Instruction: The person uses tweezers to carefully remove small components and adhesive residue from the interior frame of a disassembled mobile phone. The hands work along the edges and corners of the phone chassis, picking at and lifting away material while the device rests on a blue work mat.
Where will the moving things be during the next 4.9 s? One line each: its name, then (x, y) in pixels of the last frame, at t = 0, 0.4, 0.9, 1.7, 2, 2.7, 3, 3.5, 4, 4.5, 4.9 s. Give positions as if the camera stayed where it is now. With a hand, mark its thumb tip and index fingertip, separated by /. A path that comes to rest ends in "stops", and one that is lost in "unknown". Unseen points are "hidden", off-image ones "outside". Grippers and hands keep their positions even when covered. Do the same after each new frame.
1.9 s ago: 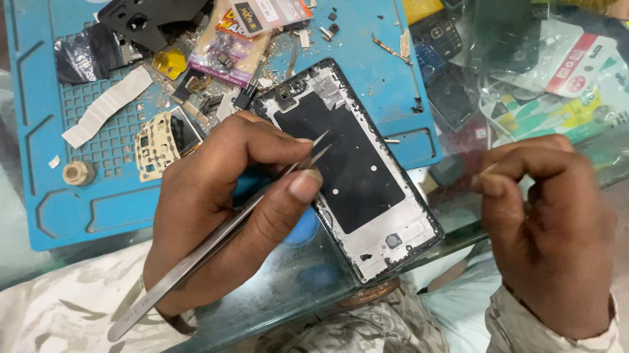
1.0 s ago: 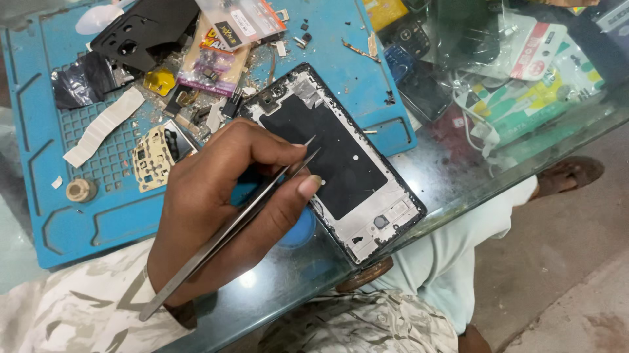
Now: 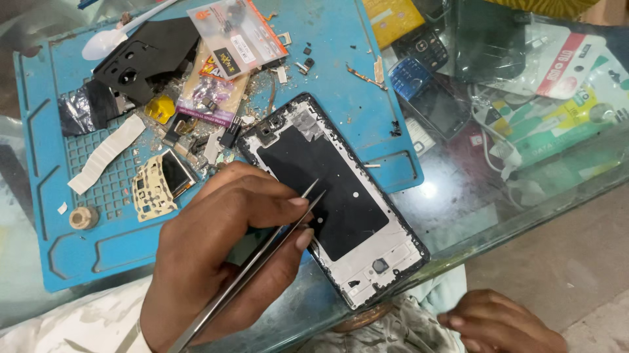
metal tweezers: (244, 271) (254, 275) (265, 257) (303, 287) (316, 278) (344, 255) (341, 256) (347, 253) (354, 236) (363, 218) (424, 247)
black and silver smartphone chassis: (333, 201) (333, 201) (334, 196) (327, 197) (322, 198) (328, 176) stops
left hand: (303, 237)/(291, 212) (316, 241)/(305, 217) (315, 243)/(306, 220) (334, 288)/(328, 263) (359, 260)/(356, 234) (385, 238)/(373, 219) (385, 239)/(377, 212) (390, 238)/(381, 209) (400, 221)/(383, 200) (423, 208)/(424, 179) (431, 211)/(481, 157)
right hand: (455, 327)/(449, 307) (361, 322)/(432, 256) (359, 296)/(430, 244) (388, 284)/(461, 187) (378, 301)/(427, 211) (405, 298)/(406, 240) (400, 299)/(405, 236) (407, 296)/(409, 236) (406, 294)/(410, 239) (404, 294)/(411, 236) (395, 300)/(409, 236)

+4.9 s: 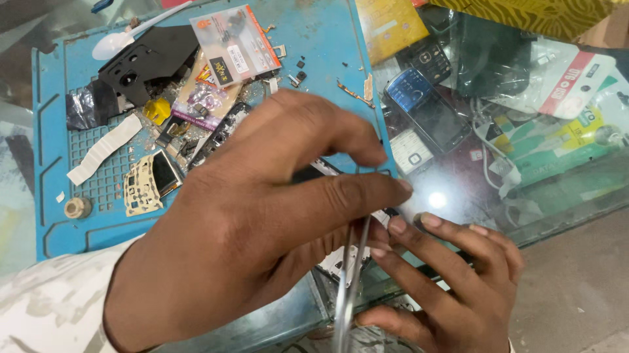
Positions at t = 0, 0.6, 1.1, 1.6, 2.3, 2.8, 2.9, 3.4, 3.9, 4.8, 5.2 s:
metal tweezers: (351, 265) (367, 88) (374, 111) (340, 92) (333, 108) (332, 114) (337, 131) (325, 115) (330, 127) (338, 141) (323, 122)
left hand: (369, 229)/(411, 179) (389, 164)/(365, 131) (394, 171)/(388, 140) (371, 159)/(368, 129) (373, 163)/(362, 135) (376, 166)/(363, 139) (373, 177)/(363, 159) (370, 164)/(357, 142) (364, 170)/(361, 164) (367, 180)/(375, 181) (363, 164)/(360, 158)
right hand: (358, 312)/(380, 249) (362, 313)/(381, 249) (365, 309)/(383, 248) (369, 309)/(385, 245) (370, 311)/(390, 250) (375, 310)/(389, 252) (374, 311)/(389, 254) (375, 307)/(389, 258) stops

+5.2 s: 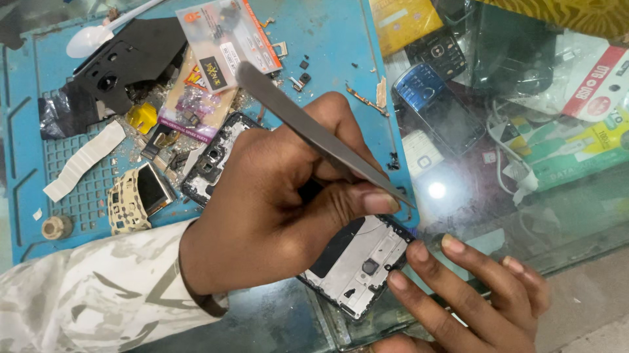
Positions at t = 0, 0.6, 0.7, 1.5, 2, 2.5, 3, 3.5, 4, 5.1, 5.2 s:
metal tweezers: (322, 138) (330, 155) (332, 156) (290, 233) (293, 248) (279, 247) (307, 284) (323, 287) (337, 296) (299, 285) (296, 285)
left hand: (371, 188)/(367, 182) (381, 209)/(377, 204) (381, 211)/(374, 203) (368, 242)/(350, 233) (379, 246)/(352, 239) (379, 239)/(348, 232) (397, 274)/(360, 249) (394, 254)/(363, 236) (403, 270)/(363, 246) (377, 267)/(359, 243) (381, 265)/(358, 246)
right hand: (385, 334)/(399, 278) (385, 334)/(395, 278) (384, 340)/(396, 281) (367, 338)/(383, 290) (374, 334)/(379, 291) (377, 326)/(378, 292) (376, 327)/(376, 294) (364, 334)/(376, 293) (374, 324)/(377, 296) (375, 321)/(378, 288) (374, 322)/(379, 290)

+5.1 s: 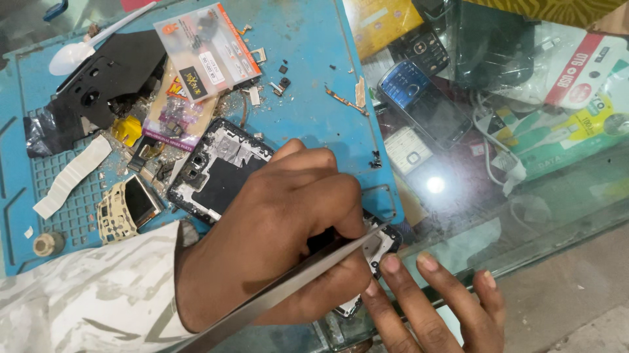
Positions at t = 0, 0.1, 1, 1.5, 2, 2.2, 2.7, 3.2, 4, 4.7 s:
metal tweezers: (280, 292) (278, 292) (280, 295) (306, 300) (303, 305) (305, 306) (243, 289) (264, 312) (318, 323) (215, 299)
black and silver smartphone chassis: (285, 216) (285, 216) (285, 216) (285, 216) (285, 216) (285, 216) (285, 216) (285, 216) (285, 216) (270, 206)
left hand: (359, 271)/(339, 248) (362, 269)/(338, 251) (375, 275)/(346, 251) (384, 274)/(346, 247) (378, 276)/(338, 247) (379, 276)/(345, 254) (354, 246)/(357, 224) (359, 250)/(345, 243) (364, 268)/(361, 239) (344, 267)/(321, 248)
right hand: (367, 324)/(370, 290) (366, 325)/(371, 292) (365, 331)/(370, 293) (371, 329)/(372, 296) (369, 327)/(370, 294) (373, 326)/(370, 294) (372, 332)/(371, 290) (368, 336)/(369, 289) (355, 343)/(362, 294) outside/(345, 287)

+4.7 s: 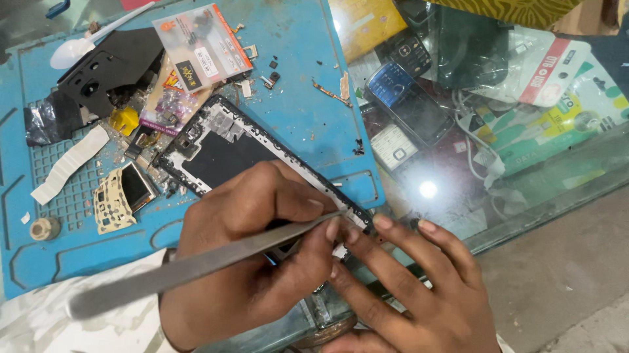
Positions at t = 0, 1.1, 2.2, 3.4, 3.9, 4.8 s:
metal tweezers: (216, 259) (294, 310) (290, 288) (288, 291) (281, 286) (288, 292)
left hand: (334, 234)/(313, 217) (331, 253)/(331, 228) (329, 275)/(309, 258) (330, 278)/(307, 255) (323, 272)/(295, 260) (332, 281)/(305, 263)
right hand: (327, 343)/(336, 267) (337, 334)/(338, 271) (328, 334)/(347, 278) (354, 301)/(345, 283) (354, 305)/(348, 285) (356, 299)/(347, 283)

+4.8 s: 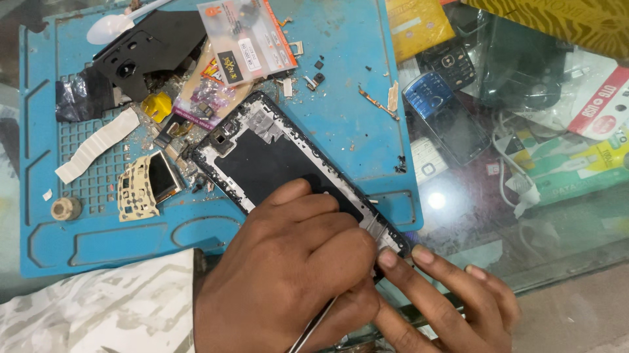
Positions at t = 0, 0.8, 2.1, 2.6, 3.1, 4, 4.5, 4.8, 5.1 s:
metal tweezers: (323, 310) (320, 312) (320, 310) (311, 300) (319, 319) (316, 299) (309, 331) (319, 343) (317, 321)
left hand: (370, 303)/(344, 281) (368, 302)/(342, 281) (372, 301)/(339, 277) (361, 290)/(328, 273) (365, 297)/(345, 275) (361, 286)/(327, 276) (355, 306)/(338, 290) (358, 337)/(341, 322) (351, 309)/(338, 293)
right hand: (379, 316)/(369, 297) (374, 312)/(370, 297) (375, 309)/(368, 297) (379, 323)/(368, 293) (377, 313)/(370, 298) (372, 310)/(367, 292) (404, 329)/(441, 278) (408, 276)/(414, 253) (443, 248)/(446, 229)

